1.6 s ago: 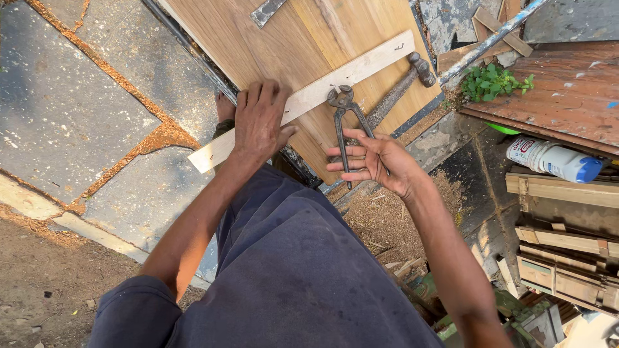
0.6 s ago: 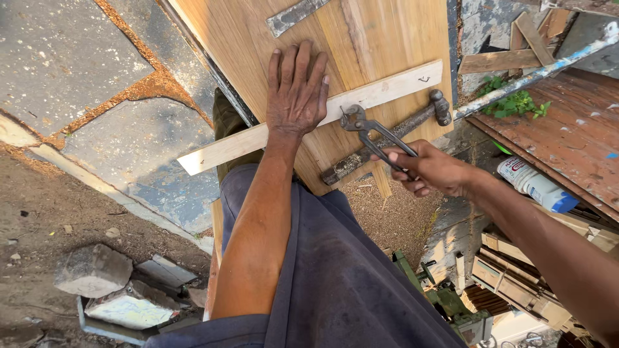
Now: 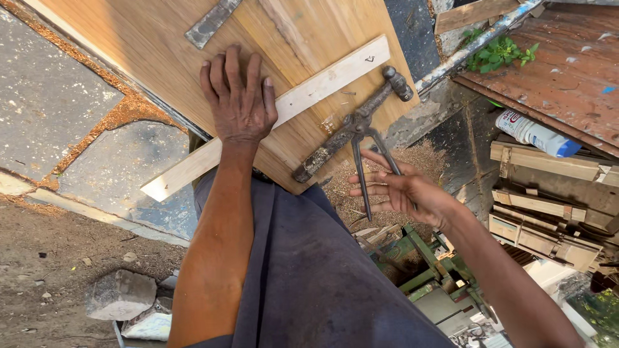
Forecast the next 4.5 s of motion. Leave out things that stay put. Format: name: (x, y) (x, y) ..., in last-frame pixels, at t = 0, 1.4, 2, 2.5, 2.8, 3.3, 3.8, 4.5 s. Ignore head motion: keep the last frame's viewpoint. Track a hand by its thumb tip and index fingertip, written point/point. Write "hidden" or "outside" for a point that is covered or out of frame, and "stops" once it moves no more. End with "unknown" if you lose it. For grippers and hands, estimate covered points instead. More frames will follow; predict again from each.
metal pincers: (365, 147) (466, 71) (342, 132) (325, 108) stops
long narrow pale wood strip: (273, 114) (273, 111) (286, 126) (318, 143) (315, 136) (379, 185) hidden hidden
left hand: (267, 79)/(255, 53) (266, 78)/(253, 51) (288, 91)/(275, 61) (299, 142)/(283, 123) (288, 176)/(275, 144) (344, 224)/(348, 189) (387, 227)/(384, 207) (263, 173)/(246, 169)
right hand: (379, 170)/(363, 148) (489, 105)/(464, 113) (323, 177)/(337, 152) (393, 134)/(394, 122) (391, 121)/(392, 120) (377, 173)/(352, 172) outside (536, 135)/(520, 130)

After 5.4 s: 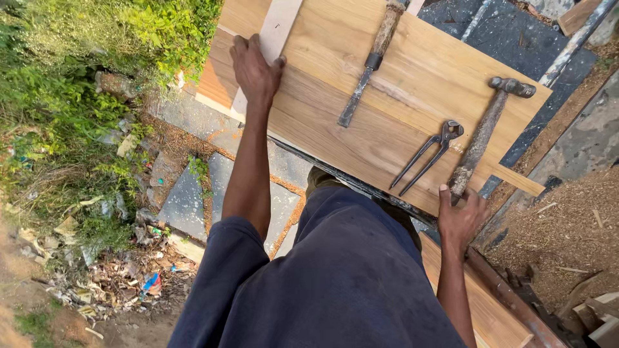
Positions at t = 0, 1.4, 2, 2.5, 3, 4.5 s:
ball-peen hammer: (484, 133) (501, 199) (422, 211) (394, 134) (378, 129) (407, 117)
wooden-handled chisel: (373, 62) (373, 108) (352, 64) (351, 67) (345, 68) (337, 71)
left hand: (283, 62)/(255, 39) (418, 121)/(412, 101) (385, 73)/(385, 56) (380, 76)/(383, 52) (371, 69)/(377, 55) (385, 89)/(405, 26)
right hand: (442, 192)/(465, 194) (450, 202)/(451, 210) (380, 199)/(381, 205) (366, 130)/(377, 127) (360, 138)/(368, 142) (388, 123)/(375, 137)

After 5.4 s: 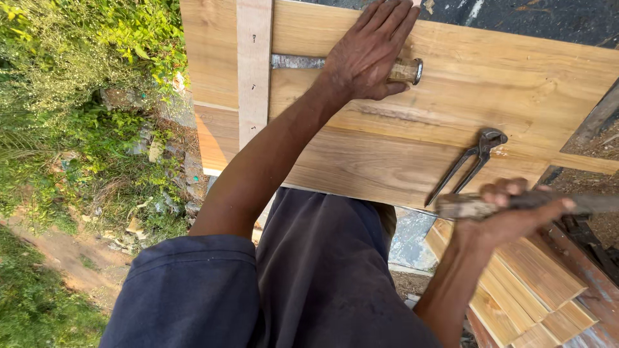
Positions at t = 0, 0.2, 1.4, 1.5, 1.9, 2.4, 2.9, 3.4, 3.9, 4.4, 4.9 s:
ball-peen hammer: (542, 203) (426, 144) (477, 188) (498, 228) (395, 158) (382, 162) (382, 162) (382, 162) (373, 190) (442, 289) (466, 329)
wooden-handled chisel: (346, 66) (338, 69) (347, 68) (347, 69) (343, 67) (342, 64) (348, 84) (340, 75) (337, 149) (324, 128) (327, 128)
left hand: (402, 93)/(405, 12) (401, 89)/(405, 15) (387, 87)/(410, 21) (386, 83)/(409, 21) (398, 95)/(408, 19) (385, 93)/(396, 5) (387, 96)/(389, 5) (371, 88)/(385, 48) (367, 174)/(382, 159) (355, 135)/(365, 129) (356, 146)/(365, 121)
right hand: (555, 196)/(520, 179) (432, 161)/(416, 169) (473, 202)/(446, 199) (520, 225)/(480, 211) (391, 166)/(375, 175) (415, 39)/(434, 13) (453, 13)/(459, 19) (474, 94)/(478, 96) (356, 204)/(370, 195) (402, 261)/(403, 266) (461, 290)/(467, 293)

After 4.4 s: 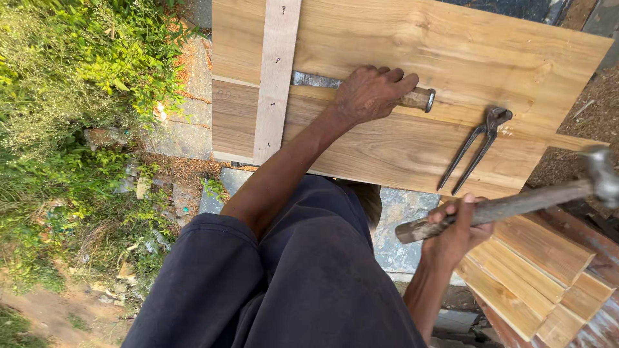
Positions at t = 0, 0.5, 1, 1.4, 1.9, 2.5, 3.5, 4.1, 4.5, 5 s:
ball-peen hammer: (522, 203) (556, 237) (521, 196) (525, 188) (498, 114) (476, 110) (472, 157) (530, 247) (521, 234) (441, 207)
wooden-handled chisel: (363, 89) (369, 91) (367, 91) (379, 84) (410, 82) (377, 85) (367, 172) (372, 168) (378, 166) (392, 172)
left hand: (394, 92)/(405, 81) (395, 104)/(404, 73) (380, 104)/(403, 53) (392, 104)/(413, 49) (409, 109)/(431, 40) (396, 108)/(411, 34) (413, 171)/(418, 166) (397, 150)/(401, 142) (395, 163)/(398, 133) (405, 165)/(413, 123)
right hand: (470, 194)/(469, 202) (535, 208)/(540, 211) (465, 188)/(479, 188) (475, 182)/(482, 185) (461, 127)/(477, 126) (492, 51)/(525, 22) (449, 186)/(455, 175) (476, 229)/(484, 235) (472, 225)/(486, 226) (423, 226)/(435, 225)

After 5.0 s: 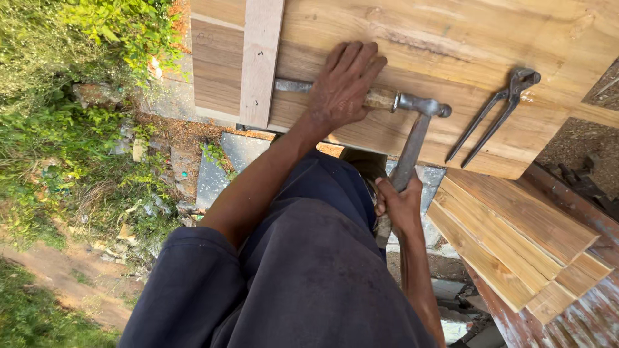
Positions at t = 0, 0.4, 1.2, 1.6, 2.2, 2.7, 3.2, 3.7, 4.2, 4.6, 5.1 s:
ball-peen hammer: (409, 155) (467, 45) (467, 45) (467, 45) (467, 45) (467, 45) (467, 45) (467, 45) (467, 45) (472, 50) (502, 71)
wooden-handled chisel: (338, 93) (332, 91) (304, 94) (295, 65) (169, 44) (363, 57) (399, 86) (399, 86) (386, 41) (371, 47) (371, 47)
wide pale wood strip: (260, 56) (260, 56) (260, 56) (260, 56) (217, 11) (221, 8) (324, 19) (346, 13) (343, 38) (337, 37) (328, 46)
left hand: (370, 108)/(376, 54) (363, 110)/(360, 36) (360, 110)/(360, 44) (312, 103)/(277, 49) (248, 104)/(203, 68) (237, 94)/(234, 81) (265, 87)/(268, 82) (344, 53)/outside (337, 67)/(340, 15) (336, 66)/(331, 21) (331, 74)/(322, 38)
right hand: (389, 176)/(401, 175) (442, 75)/(487, 47) (351, 102)/(360, 90) (344, 93)/(358, 73) (284, 62)/(299, 34) (390, 99)/(408, 80) (424, 86)/(454, 64) (458, 81)/(478, 69) (381, 93)/(399, 61) (443, 77)/(489, 54) (479, 89)/(474, 96)

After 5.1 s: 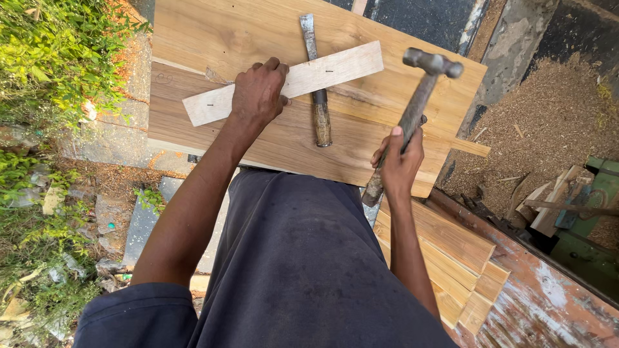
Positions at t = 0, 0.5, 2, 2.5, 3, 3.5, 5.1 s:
ball-peen hammer: (411, 116) (390, 131) (395, 100) (374, 91) (390, 81) (390, 94) (299, 41)
wide pale wood strip: (285, 83) (285, 81) (303, 68) (305, 73) (303, 74) (282, 72) hidden
left hand: (286, 106)/(281, 76) (286, 104)/(281, 74) (294, 90)/(290, 66) (291, 88)/(292, 64) (294, 81)/(292, 66) (279, 80)/(285, 64) unknown
right hand: (397, 128)/(394, 133) (366, 145)/(376, 141) (379, 131)/(389, 132) (358, 115)/(371, 109) (379, 113)/(395, 103) (380, 121)/(392, 116) (275, 71)/(284, 40)

